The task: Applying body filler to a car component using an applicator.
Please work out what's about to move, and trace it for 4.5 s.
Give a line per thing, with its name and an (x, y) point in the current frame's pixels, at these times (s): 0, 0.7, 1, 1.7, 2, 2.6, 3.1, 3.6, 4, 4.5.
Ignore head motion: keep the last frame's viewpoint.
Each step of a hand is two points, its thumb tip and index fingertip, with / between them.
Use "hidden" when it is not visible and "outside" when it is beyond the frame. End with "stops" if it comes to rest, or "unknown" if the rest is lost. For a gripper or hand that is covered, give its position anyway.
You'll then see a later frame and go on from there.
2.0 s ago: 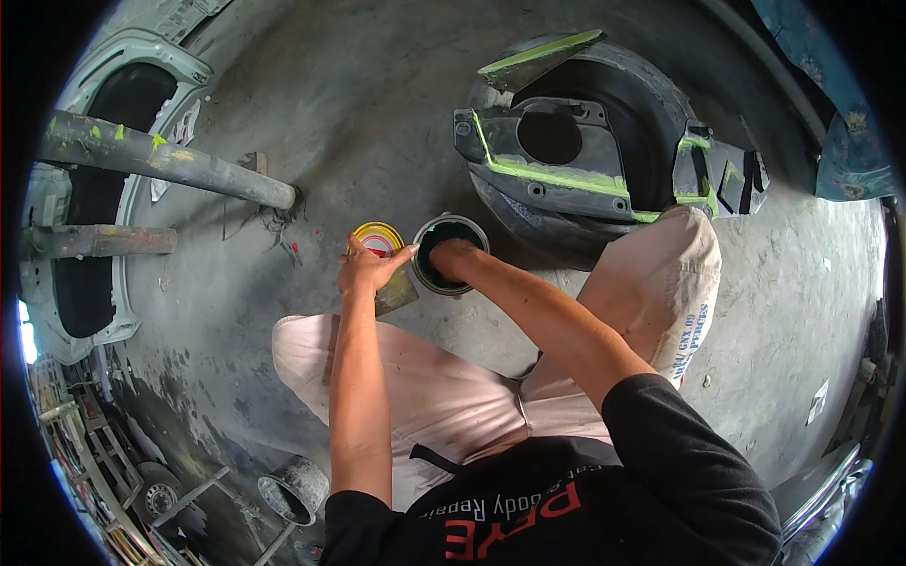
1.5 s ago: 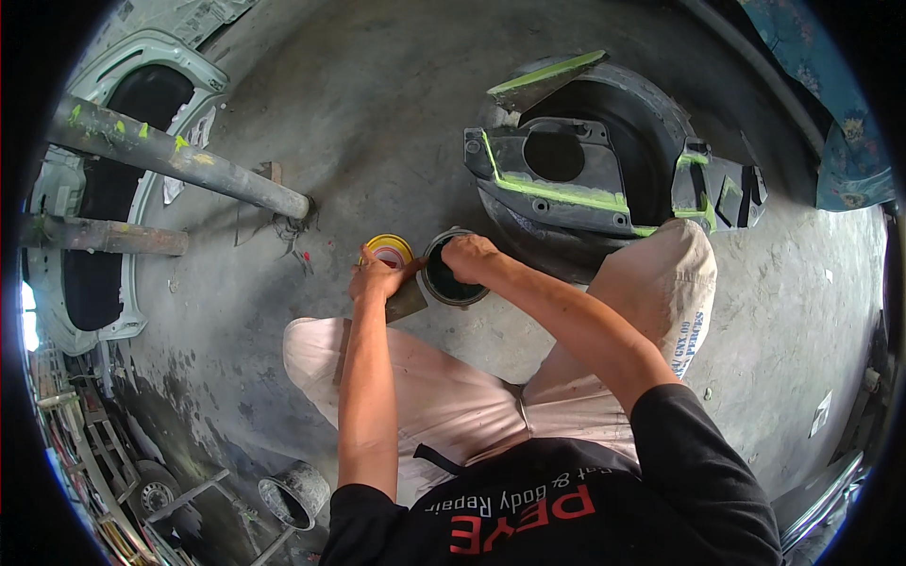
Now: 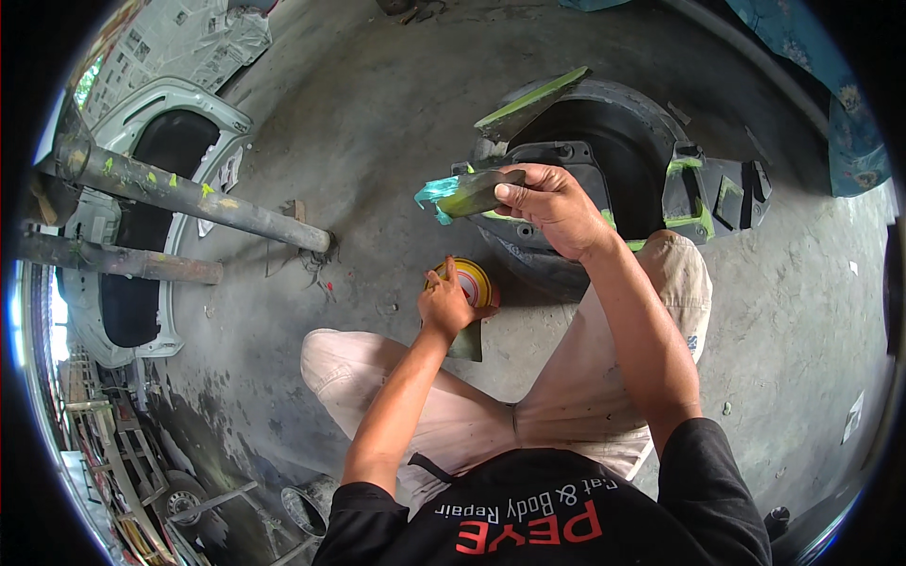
yellow-rimmed filler can lid: (469, 283) (463, 321) stops
flat filler spreader with green-stained edge: (474, 194) (482, 190) (465, 228) (462, 209) (468, 192) (514, 189) (515, 183) (463, 235) (448, 246) (451, 185)
metal mixing plate with folded grip edge: (466, 341) (442, 283) (468, 272) (440, 277) (438, 272) (435, 286) (436, 287) (413, 265) (444, 296) (412, 270)
left hand: (497, 317)/(443, 256) (401, 237)/(427, 263) (428, 266)/(438, 248) (397, 290)/(389, 257) (395, 289)/(386, 257) (387, 292)/(389, 265) (388, 298)/(380, 268) (420, 302)/(400, 266) (393, 290)/(385, 257) (378, 286)/(362, 256)
right hand: (499, 189)/(487, 185) (512, 198)/(504, 192) (509, 232)/(479, 212) (515, 231)/(471, 210) (516, 221)/(481, 192) (542, 165)/(532, 166) (535, 171)/(536, 175) (498, 212)/(493, 206) (498, 266)/(470, 243) (483, 213)/(464, 201)

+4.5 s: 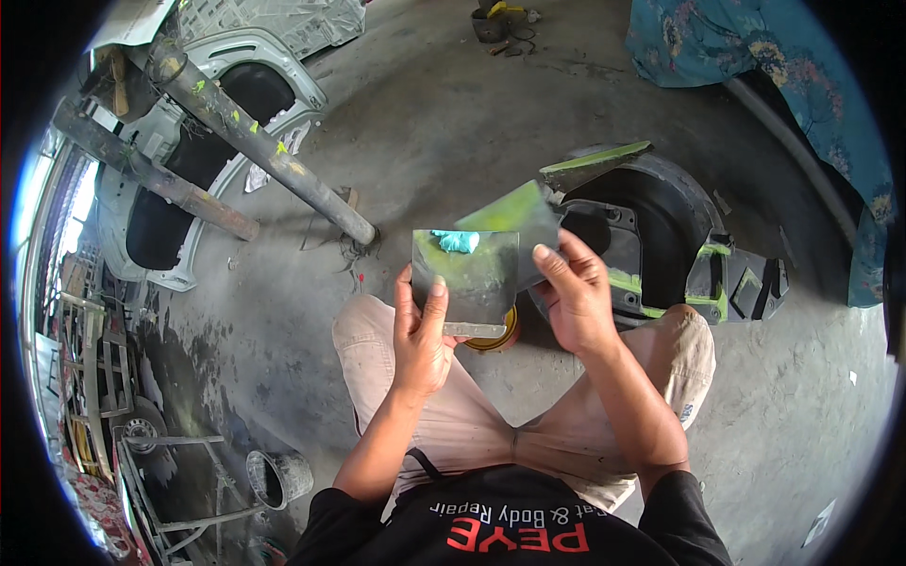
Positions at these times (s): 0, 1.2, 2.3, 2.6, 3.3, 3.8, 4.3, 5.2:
metal mixing plate with folded grip edge: (466, 282) (428, 298) (491, 329) (492, 329) (494, 329) (482, 324) stops
white and orange hardener tube: hidden (517, 240) (554, 250) (554, 254) (557, 258) (551, 237) (549, 258) (540, 283)
left hand: (433, 286)/(424, 257) (396, 304)/(394, 281) (470, 330)/(470, 305) unknown
right hand: (542, 250)/(527, 235) (503, 260)/(498, 255) (524, 269)/(521, 260) (522, 268)/(522, 261) (528, 267)/(530, 262) (524, 259)/(519, 254) (519, 268)/(523, 264) (536, 285)/(517, 260)

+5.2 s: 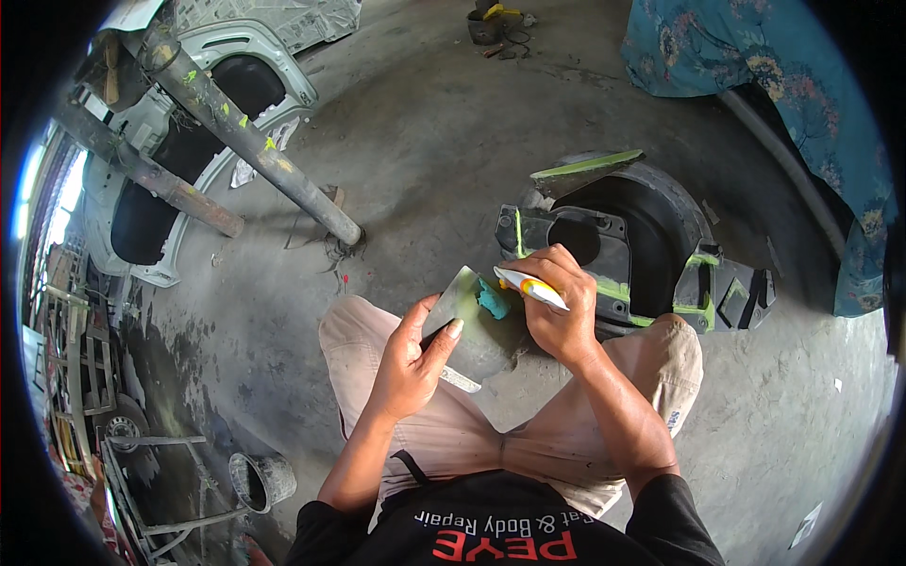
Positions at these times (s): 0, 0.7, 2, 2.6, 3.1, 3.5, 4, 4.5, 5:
flat filler spreader with green-stained edge: hidden hidden (490, 260) (478, 285) (497, 274) (516, 276) (491, 275) (481, 292) (476, 289)
metal mixing plate with folded grip edge: (477, 328) (458, 323) (435, 303) (433, 302) (453, 317) (428, 300) (455, 317) (425, 297) (436, 308)
white and orange hardener tube: (532, 289) (507, 268) hidden hidden hidden hidden hidden hidden hidden
left hand: (459, 326)/(459, 299) (430, 326)/(425, 295) (403, 310)/(398, 275) (418, 322)/(399, 286) (415, 322)/(406, 285) (395, 320)/(389, 280) (431, 326)/(421, 286) (424, 312)/(400, 276) (445, 329)/(420, 289)
right hand: (527, 290)/(510, 265) (498, 293)/(499, 289) (519, 300)/(503, 267) (506, 326)/(481, 284) (532, 306)/(509, 274) (547, 270)/(541, 262) (523, 311)/(506, 284) (519, 335)/(490, 291) (509, 333)/(478, 290)

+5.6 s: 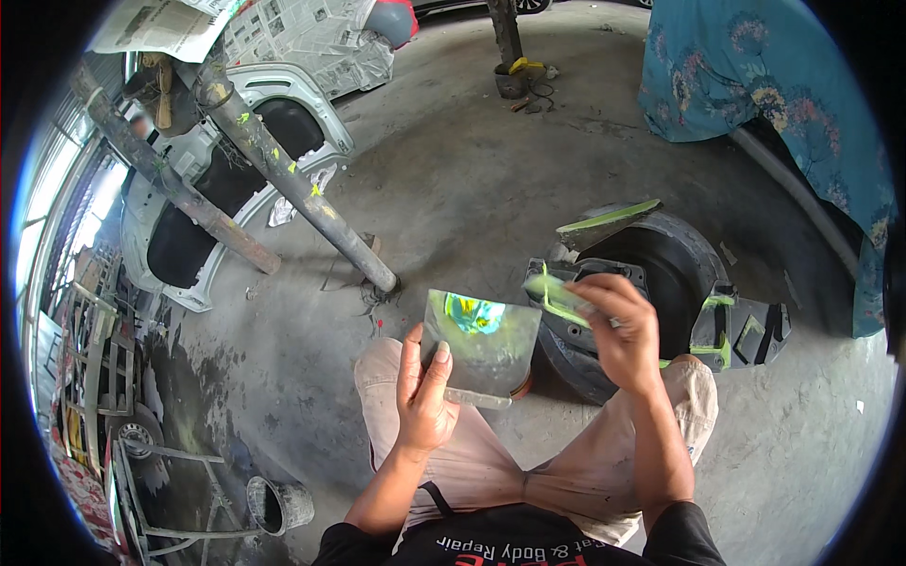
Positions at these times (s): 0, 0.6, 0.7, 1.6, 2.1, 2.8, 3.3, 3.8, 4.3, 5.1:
flat filler spreader with green-stained edge: (558, 296) (546, 320) (522, 330) (506, 334) (531, 320) (551, 312) (521, 332) (538, 302) (541, 331) (547, 319)
metal mixing plate with folded grip edge: (478, 347) (494, 348) (489, 367) (467, 332) (478, 350) (468, 336) (491, 370) (463, 348) (511, 370) (503, 368)
left hand: (443, 351)/(438, 320) (472, 360)/(465, 328) (473, 356)/(467, 325) (469, 357)/(447, 324) (460, 360)/(444, 327) (442, 351)/(430, 316) (473, 359)/(462, 320) (428, 351)/(424, 314) (487, 368)/(484, 340) (490, 367)/(476, 331)
right hand: (585, 316)/(570, 291) (570, 342)/(563, 325) (555, 353)/(534, 332) (542, 369)/(516, 329) (554, 353)/(537, 315) (577, 307)/(570, 303) (553, 364)/(530, 337) (578, 319)/(556, 297) (554, 316)/(550, 317) (575, 318)/(571, 312)

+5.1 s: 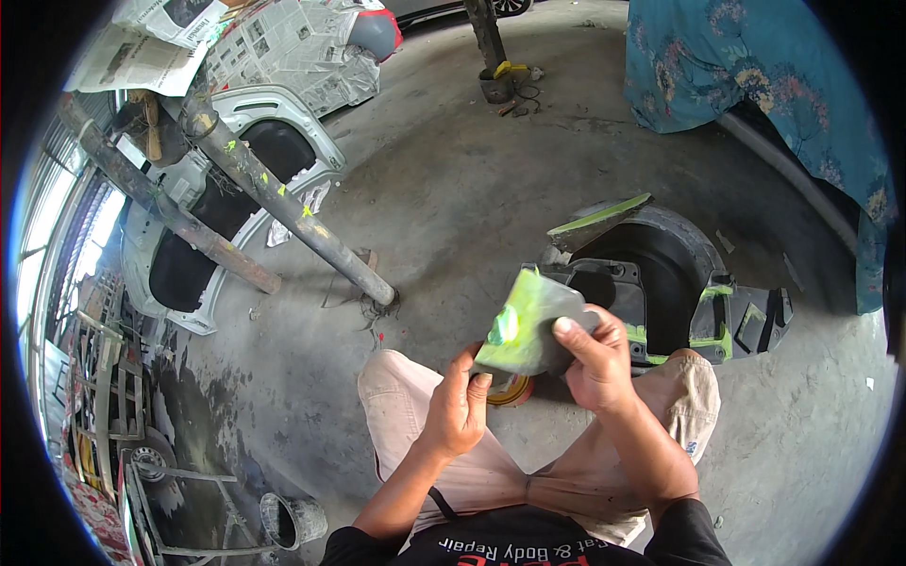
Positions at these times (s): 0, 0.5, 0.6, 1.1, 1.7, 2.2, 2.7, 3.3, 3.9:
flat filler spreader with green-stained edge: (534, 325) (526, 304) (520, 323) (497, 331) (516, 332) (541, 323) (522, 336) (504, 333) (500, 341)
metal mixing plate with folded grip edge: (495, 376) (470, 350) (469, 343) (463, 343) (493, 370) (457, 337) (490, 370) (463, 344) (462, 348)
left hand: (482, 376)/(467, 341) (441, 357)/(432, 329) (454, 356)/(439, 322) (463, 362)/(444, 330) (468, 364)/(461, 333) (438, 358)/(422, 321) (470, 368)/(463, 332) (467, 364)/(442, 329) (460, 371)/(436, 336)
right hand: (562, 323)/(557, 317) (547, 342)/(531, 304) (541, 358)/(529, 320) (525, 371)/(500, 331) (550, 358)/(521, 331) (566, 316)/(559, 310) (553, 359)/(533, 338) (532, 376)/(513, 332) (534, 369)/(511, 333)

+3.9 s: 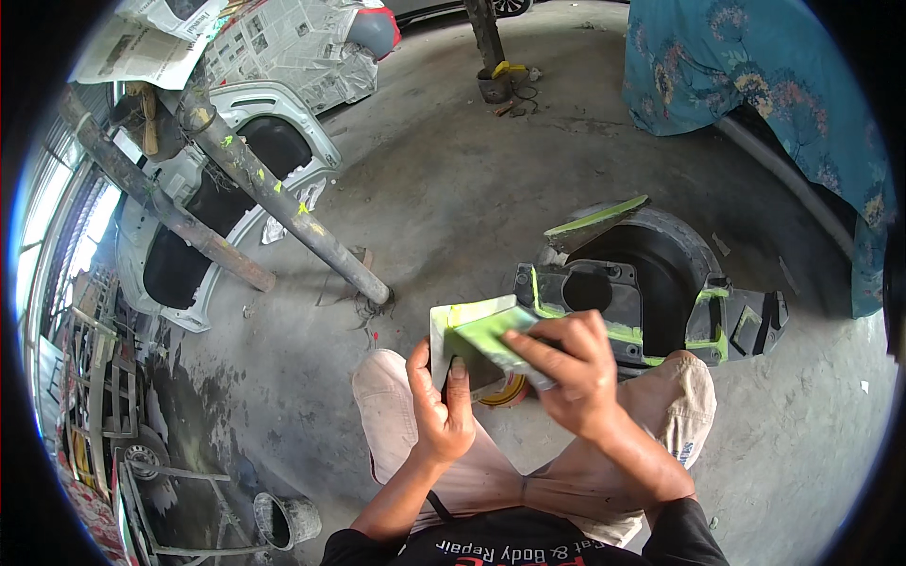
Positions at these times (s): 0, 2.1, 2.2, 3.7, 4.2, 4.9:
flat filler spreader with green-stained edge: (500, 341) (492, 392) (507, 394) (538, 388) (524, 392) (535, 381)
metal mixing plate with folded grip edge: (462, 348) (456, 397) (468, 403) (501, 418) (490, 379) (487, 393)
left hand: (459, 371)/(436, 335) (459, 413)/(454, 380) (461, 415)/(455, 382) (487, 408)/(486, 375) (481, 400)/(474, 366) (477, 407)/(467, 374)
right hand: (533, 369)/(512, 333) (516, 429)/(505, 394) (517, 429)/(507, 395) (565, 414)/(549, 390) (543, 427)/(534, 391) (564, 416)/(544, 380)

